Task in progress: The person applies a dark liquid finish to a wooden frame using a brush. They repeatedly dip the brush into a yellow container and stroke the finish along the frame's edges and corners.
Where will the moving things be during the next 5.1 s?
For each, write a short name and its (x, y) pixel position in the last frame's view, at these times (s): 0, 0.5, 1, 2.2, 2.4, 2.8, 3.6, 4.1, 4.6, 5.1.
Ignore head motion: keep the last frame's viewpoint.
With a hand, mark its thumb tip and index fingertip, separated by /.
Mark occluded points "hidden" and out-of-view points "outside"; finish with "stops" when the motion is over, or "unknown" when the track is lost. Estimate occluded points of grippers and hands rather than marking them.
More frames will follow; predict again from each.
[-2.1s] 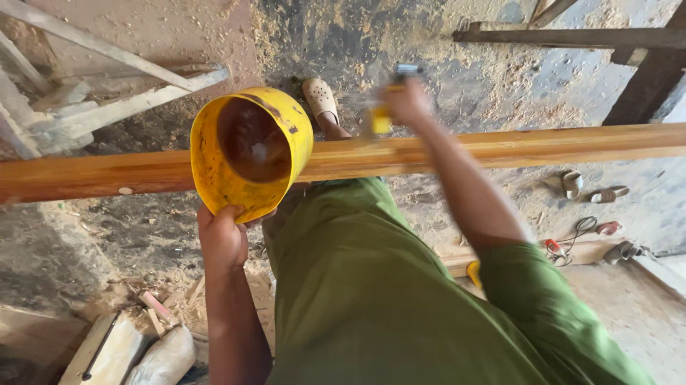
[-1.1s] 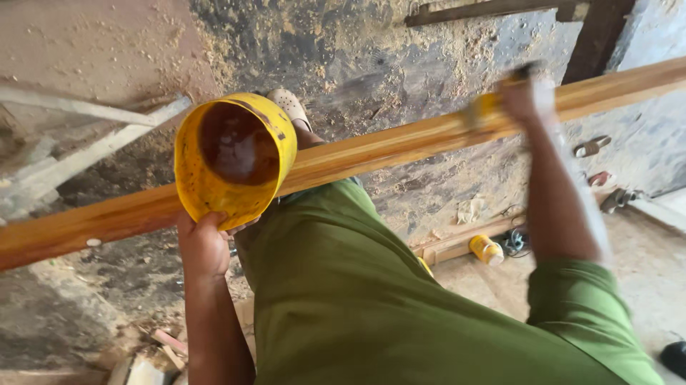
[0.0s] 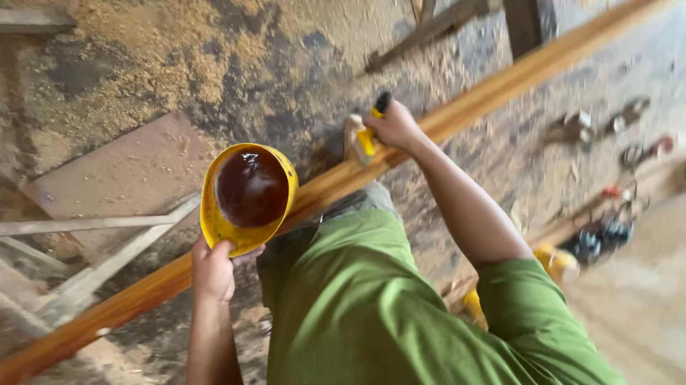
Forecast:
yellow plastic container: (249, 198) (377, 103) (400, 98) (398, 103) (394, 109) (375, 120) (365, 160) (330, 212) (332, 194) (330, 196)
yellow and black paintbrush: (370, 130) outside (519, 10) outside (562, 4) (472, 78) (542, 94) (519, 168) (447, 182) (410, 203)
left hand: (229, 238)/(228, 213) (360, 143)/(357, 126) (385, 139)/(384, 119) (384, 147)/(380, 124) (382, 154)/(377, 129) (368, 164)/(366, 147) (345, 201)/(350, 185) (306, 245)/(313, 231) (317, 236)/(308, 212) (315, 238)/(301, 213)
right hand: (364, 117)/(374, 117) outside outside outside (553, 5)/outside (474, 67)/(476, 72) (548, 92)/(549, 91) (532, 167)/(526, 169) (462, 176)/(459, 177) (395, 212)/(396, 206)

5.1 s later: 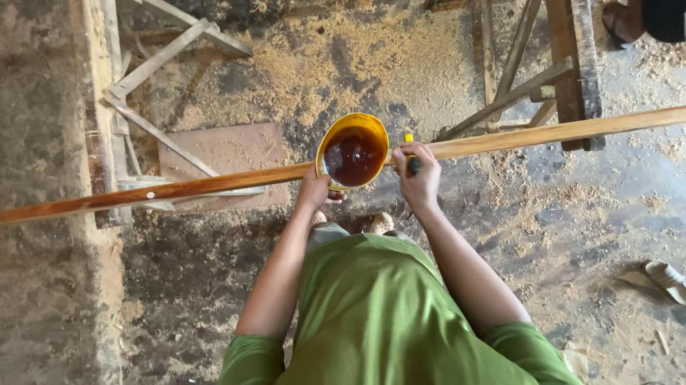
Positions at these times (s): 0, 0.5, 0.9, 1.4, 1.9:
yellow plastic container: (353, 152) (355, 150) (351, 151) (375, 153) (375, 148)
yellow and black paintbrush: (411, 152) (395, 148) (396, 148) (430, 154) (419, 139)
left hand: (327, 178)/(326, 159) (332, 179)/(325, 152) (314, 170)/(296, 149) (357, 160)/(355, 152) (364, 154)/(359, 142)
right hand: (396, 154)/(399, 154) (382, 144)/(389, 149) (383, 145)/(389, 147) (406, 140)/(414, 144) (412, 147)/(419, 151)

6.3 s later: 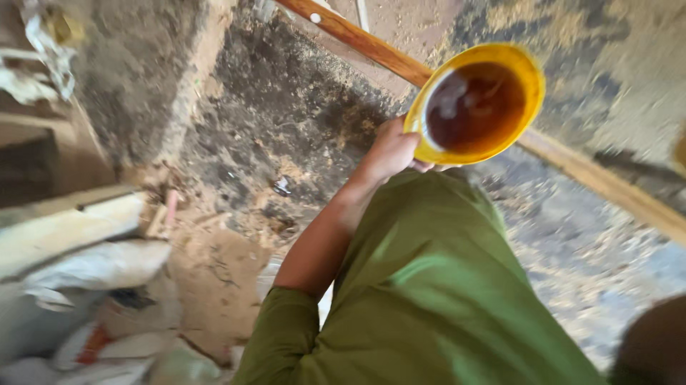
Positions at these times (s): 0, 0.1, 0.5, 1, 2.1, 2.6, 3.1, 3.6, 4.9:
yellow plastic container: (475, 105) (450, 105) (353, 93) (243, 83) (173, 42) outside outside outside outside
yellow and black paintbrush: hidden (683, 127) (538, 77) (300, 48) outside outside outside outside outside
left hand: (417, 139)/(434, 128) (403, 140)/(418, 135) (326, 128)/(337, 118) (223, 109)/(231, 99) (157, 53)/(166, 53) (124, 21)/(139, 22) outside outside outside

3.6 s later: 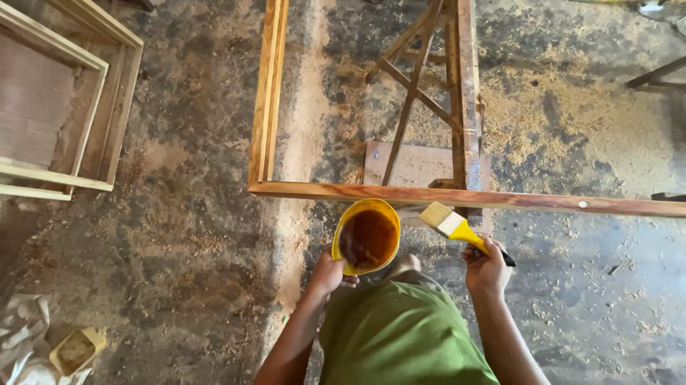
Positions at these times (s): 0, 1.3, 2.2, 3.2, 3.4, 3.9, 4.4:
yellow plastic container: (367, 236) (214, 215) (211, 207) (216, 204) stops
yellow and black paintbrush: (461, 230) (305, 166) (289, 153) (280, 153) (283, 157) (288, 152) (293, 160)
left hand: (344, 263)/(353, 260) (194, 244)/(205, 236) (201, 236)/(213, 230) (206, 234)/(217, 227) stops
right hand: (490, 243)/(485, 239) (312, 155)/(318, 158) (299, 141)/(300, 146) (284, 150)/(285, 153) (287, 152)/(289, 155) (295, 142)/(297, 148) (298, 149)/(303, 152)

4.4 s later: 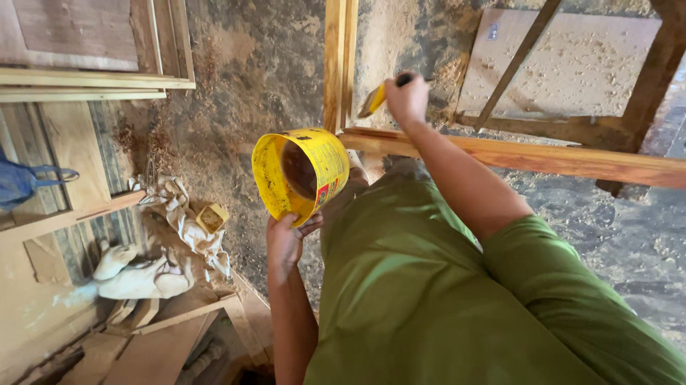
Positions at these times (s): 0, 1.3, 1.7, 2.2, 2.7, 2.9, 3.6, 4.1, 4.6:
yellow plastic container: (300, 176) (301, 169) (307, 167) (295, 161) (274, 159) (265, 158) (293, 159) (396, 169) (524, 161)
yellow and black paintbrush: (378, 96) (364, 101) (375, 71) (333, 83) (322, 122) (345, 125) (384, 160) (623, 224) (546, 296)
left hand: (293, 213)/(301, 200) (292, 205)/(301, 192) (297, 204)/(304, 190) (285, 199)/(293, 187) (261, 193)/(272, 185) (252, 183)/(258, 171) (264, 174)/(274, 164) (361, 183)/(372, 179) (473, 168)/(481, 172)
right hand: (386, 80)/(392, 82) (379, 76)/(382, 85) (394, 65)/(393, 70) (349, 78)/(351, 80) (334, 119)/(334, 114) (354, 125)/(357, 123) (402, 166)/(406, 162) (617, 232)/(623, 234) (563, 297)/(558, 298)

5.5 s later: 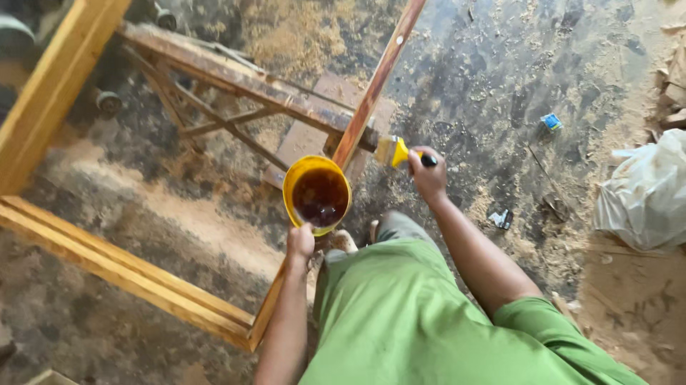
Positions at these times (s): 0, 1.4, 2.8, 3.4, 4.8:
yellow plastic container: (317, 195) (321, 202) (321, 209) (320, 213) (334, 161)
yellow and black paintbrush: (402, 153) (376, 93) (420, 13) (396, 71) outside
left hand: (311, 226)/(318, 228) (314, 225)/(306, 211) (314, 233)/(308, 222) (310, 238)/(310, 233) (341, 187)/(335, 178)
right hand: (411, 156)/(410, 155) (378, 73)/(385, 74) (417, 19)/(419, 19) (404, 54)/(405, 63) outside

